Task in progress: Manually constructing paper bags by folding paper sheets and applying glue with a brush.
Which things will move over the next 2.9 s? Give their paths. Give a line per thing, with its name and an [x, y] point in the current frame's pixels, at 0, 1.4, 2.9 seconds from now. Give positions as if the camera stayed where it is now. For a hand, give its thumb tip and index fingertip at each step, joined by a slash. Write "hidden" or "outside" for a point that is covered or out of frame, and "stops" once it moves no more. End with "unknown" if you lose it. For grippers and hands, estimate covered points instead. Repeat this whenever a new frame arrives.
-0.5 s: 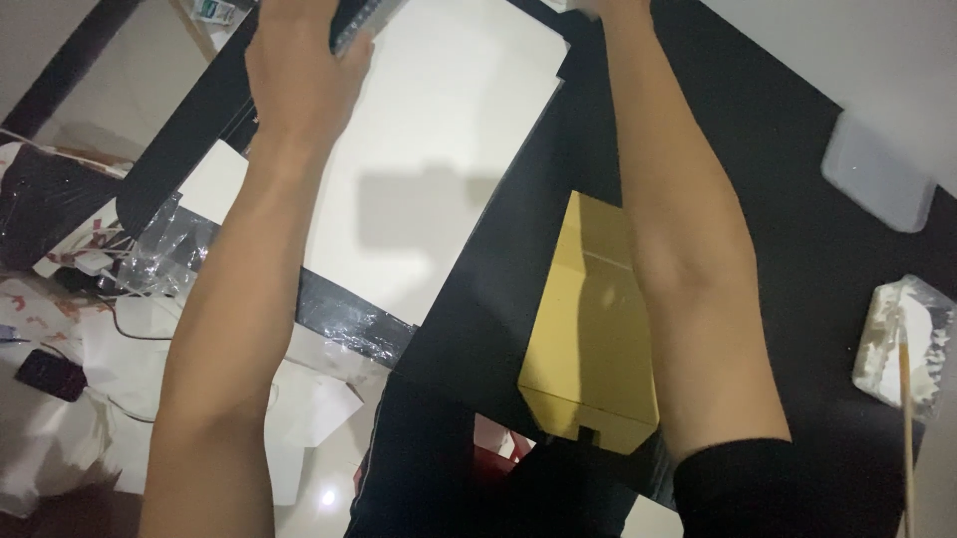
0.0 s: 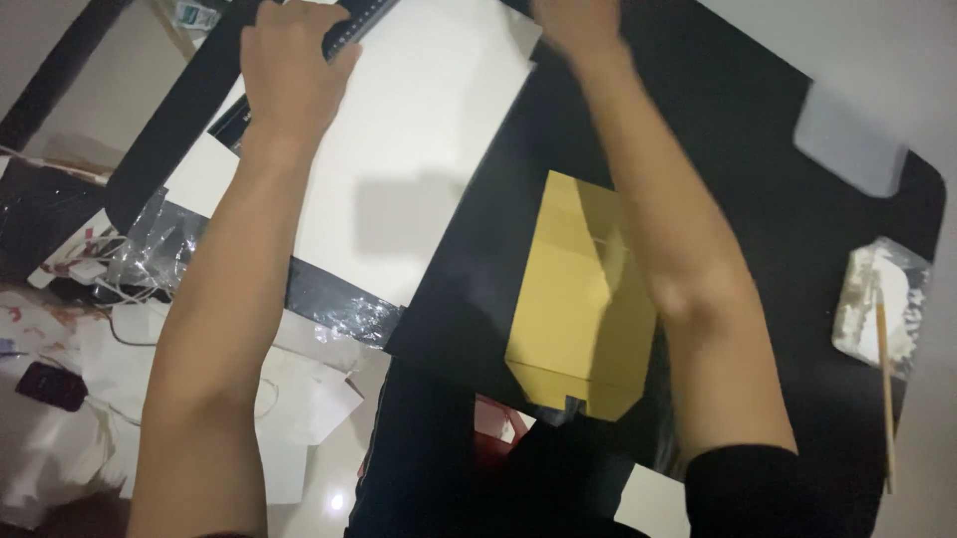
yellow paper bag: [583, 291] [583, 291] [711, 379]
black ruler: [344, 33] [320, 60] [286, 90]
left hand: [347, 47]/[343, 28] [285, 97]/[285, 68] [589, 264]/[567, 233]
right hand: outside [434, 224]/[433, 217] [680, 485]/[678, 396]

